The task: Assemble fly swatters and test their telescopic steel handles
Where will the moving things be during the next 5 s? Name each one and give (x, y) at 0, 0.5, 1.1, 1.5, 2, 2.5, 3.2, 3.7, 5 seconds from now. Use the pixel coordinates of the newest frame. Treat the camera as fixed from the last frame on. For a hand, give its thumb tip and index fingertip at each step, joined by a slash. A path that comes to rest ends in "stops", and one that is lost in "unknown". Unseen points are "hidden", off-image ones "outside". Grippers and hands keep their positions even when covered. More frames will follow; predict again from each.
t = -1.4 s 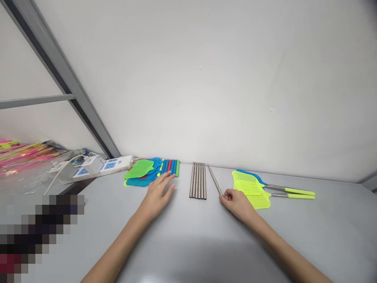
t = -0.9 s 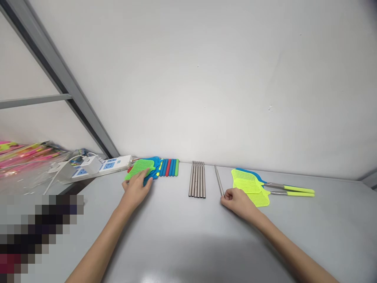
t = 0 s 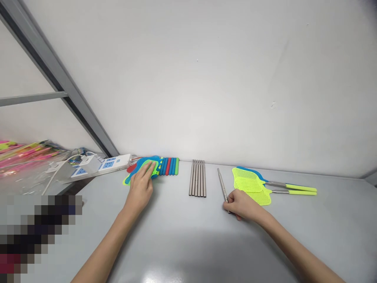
telescopic steel rod: (223, 189) (225, 189) (221, 168) (227, 166) (258, 197) (233, 187) (235, 199) (230, 193) (228, 200)
green mesh swatter head: (141, 172) (156, 173) (186, 208) (195, 240) (193, 242) (194, 245) (196, 244) (197, 247) (194, 256)
left hand: (149, 178)/(156, 163) (159, 179)/(165, 164) (182, 186)/(184, 181) (203, 208)/(202, 216) (203, 210)/(206, 214) (205, 214)/(207, 222) (205, 213)/(204, 224) (207, 217)/(206, 227) (208, 222)/(201, 235)
right hand: (228, 206)/(235, 210) (230, 204)/(232, 210) (235, 182)/(229, 187) (247, 175)/(247, 183) (263, 166)/(260, 174) (251, 168)/(245, 175) (247, 174)/(243, 183) (245, 172)/(240, 179) (236, 181)/(244, 194)

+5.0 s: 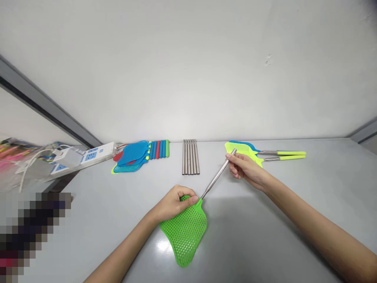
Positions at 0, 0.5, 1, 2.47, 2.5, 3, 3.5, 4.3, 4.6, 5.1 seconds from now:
telescopic steel rod: (219, 175) (215, 180) (223, 186) (215, 183) (215, 182) (215, 184) (221, 189) (228, 202) (233, 209) (235, 208)
green mesh swatter head: (185, 230) (178, 235) (170, 230) (170, 190) (170, 190) (168, 188) (169, 194) (173, 190) (186, 199) (188, 200)
left hand: (200, 197)/(195, 209) (197, 202)/(188, 212) (172, 188)/(191, 187) (175, 174)/(180, 174) (175, 175)/(180, 174) (175, 175)/(178, 177) (175, 177)/(180, 180) (171, 173)/(182, 175) (194, 196)/(196, 190) (196, 196)/(198, 192)
right hand: (227, 154)/(235, 167) (225, 161)/(229, 176) (239, 174)/(238, 175) (228, 180)/(226, 190) (228, 181)/(227, 190) (226, 182)/(224, 192) (228, 187)/(229, 200) (213, 196)/(213, 208) (208, 202)/(218, 214) (211, 203)/(219, 217)

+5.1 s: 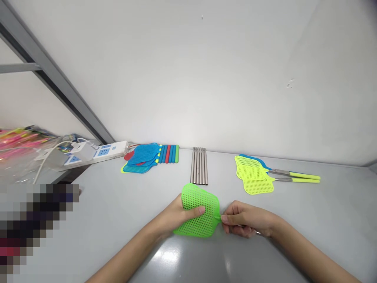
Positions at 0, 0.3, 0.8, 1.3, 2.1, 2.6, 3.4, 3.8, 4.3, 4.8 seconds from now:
telescopic steel rod: (247, 228) (247, 229) (244, 228) (244, 228) (246, 226) (235, 216) (220, 200) (219, 184) (226, 176) (222, 180)
green mesh swatter head: (199, 211) (190, 207) (192, 208) (192, 206) (209, 168) (241, 154) (263, 171) (284, 196) (268, 186) (272, 182)
green handle grip: (177, 154) (177, 154) (177, 154) (177, 154) (177, 154) (180, 155) (177, 160) (172, 159) (180, 175) (184, 175)
left hand: (208, 210)/(208, 204) (197, 202)/(202, 199) (200, 205)/(201, 201) (200, 204)/(201, 199) (186, 176)/(180, 163) (188, 175)/(185, 166) (177, 169)/(180, 164) (162, 164)/(160, 161) (166, 168)/(171, 171) (171, 169)/(175, 172)
right hand: (222, 218)/(229, 235) (223, 220)/(230, 237) (225, 223)/(233, 235) (225, 221)/(231, 233) (230, 201)/(233, 212) (237, 192)/(231, 195) (238, 187)/(227, 183) (239, 182)/(227, 181) (246, 176)/(236, 172) (244, 176)/(232, 173)

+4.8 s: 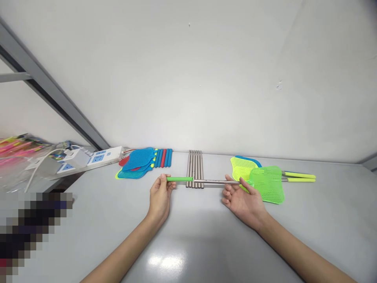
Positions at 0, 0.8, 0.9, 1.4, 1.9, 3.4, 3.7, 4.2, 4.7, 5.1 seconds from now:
telescopic steel rod: (217, 182) (217, 183) (217, 183) (218, 183) (219, 183) (219, 187) (223, 190) (225, 202) (223, 201) (222, 201)
green mesh swatter head: (266, 183) (263, 184) (263, 183) (274, 187) (274, 188) (266, 178) (261, 167) (241, 158) stops
green handle grip: (179, 179) (181, 181) (181, 179) (182, 178) (183, 180) (195, 194) (205, 203) (214, 235) (211, 236) (210, 236)
left hand: (165, 173)/(170, 177) (171, 172)/(174, 177) (171, 173)/(175, 177) (169, 171)/(177, 177) (180, 176)/(180, 180) (198, 195)/(200, 192) (207, 203)/(207, 211) (218, 226)/(226, 232) (214, 216)/(225, 229) (215, 216)/(223, 227)
right hand: (239, 178)/(227, 176) (239, 179)/(228, 177) (238, 179)/(228, 176) (232, 185)/(227, 178) (230, 187)/(224, 177) (228, 185)/(220, 180) (231, 182)/(222, 179) (230, 188)/(220, 187) (226, 190)/(218, 191) (235, 179)/(221, 182)

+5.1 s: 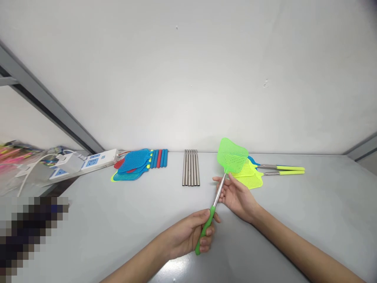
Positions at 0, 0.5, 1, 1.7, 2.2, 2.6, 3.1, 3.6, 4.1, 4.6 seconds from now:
telescopic steel rod: (217, 197) (223, 201) (229, 210) (227, 213) (222, 215) (219, 214) (217, 215) (214, 213) (215, 201) (214, 204)
green mesh swatter head: (232, 156) (246, 162) (273, 179) (268, 185) (259, 189) (253, 191) (250, 194) (251, 193) (253, 187) (253, 196)
green handle grip: (205, 230) (204, 232) (205, 227) (201, 231) (198, 233) (195, 232) (193, 232) (191, 228) (192, 210) (189, 210)
left hand: (210, 211)/(219, 222) (212, 215)/(221, 227) (214, 218)/(223, 231) (213, 220)/(222, 234) (212, 219)/(219, 236) (209, 218)/(213, 236) (209, 218)/(212, 236) (206, 216)/(210, 232) (197, 207)/(192, 221) (195, 207)/(188, 221)
right hand: (229, 175)/(216, 178) (258, 149)/(247, 151) (265, 162)/(258, 167) (259, 178)/(252, 178) (248, 183)/(242, 178) (243, 186)/(239, 182) (240, 188)/(238, 186) (240, 185)/(237, 185) (246, 183)/(239, 180) (245, 191)/(239, 186)

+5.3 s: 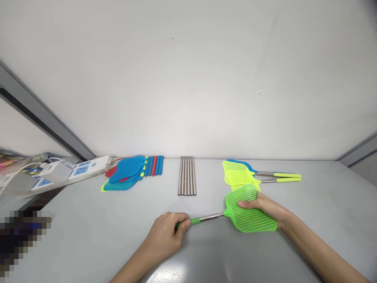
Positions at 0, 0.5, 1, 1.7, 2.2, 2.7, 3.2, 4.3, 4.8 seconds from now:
telescopic steel rod: (207, 218) (203, 212) (202, 214) (204, 216) (203, 217) (202, 219) (203, 218) (204, 223) (180, 204)
green mesh swatter head: (249, 209) (245, 209) (244, 210) (246, 210) (245, 210) (244, 212) (243, 212) (231, 189) (148, 174)
green handle grip: (183, 224) (177, 217) (177, 218) (179, 221) (179, 221) (175, 224) (172, 225) (176, 268) (206, 233)
left hand: (189, 220)/(183, 236) (184, 213)/(184, 225) (187, 217)/(186, 225) (187, 217)/(189, 229) (188, 218)/(186, 229) (192, 220)/(188, 231) (193, 219)/(189, 231) (203, 228)/(202, 243) (189, 206)/(189, 210)
right hand: (241, 203)/(236, 197) (236, 201)/(231, 200) (236, 202)/(232, 200) (237, 203)/(233, 200) (237, 203)/(232, 201) (235, 203)/(231, 203) (234, 204)/(231, 205) (244, 182)/(230, 190) (212, 234)/(203, 252)

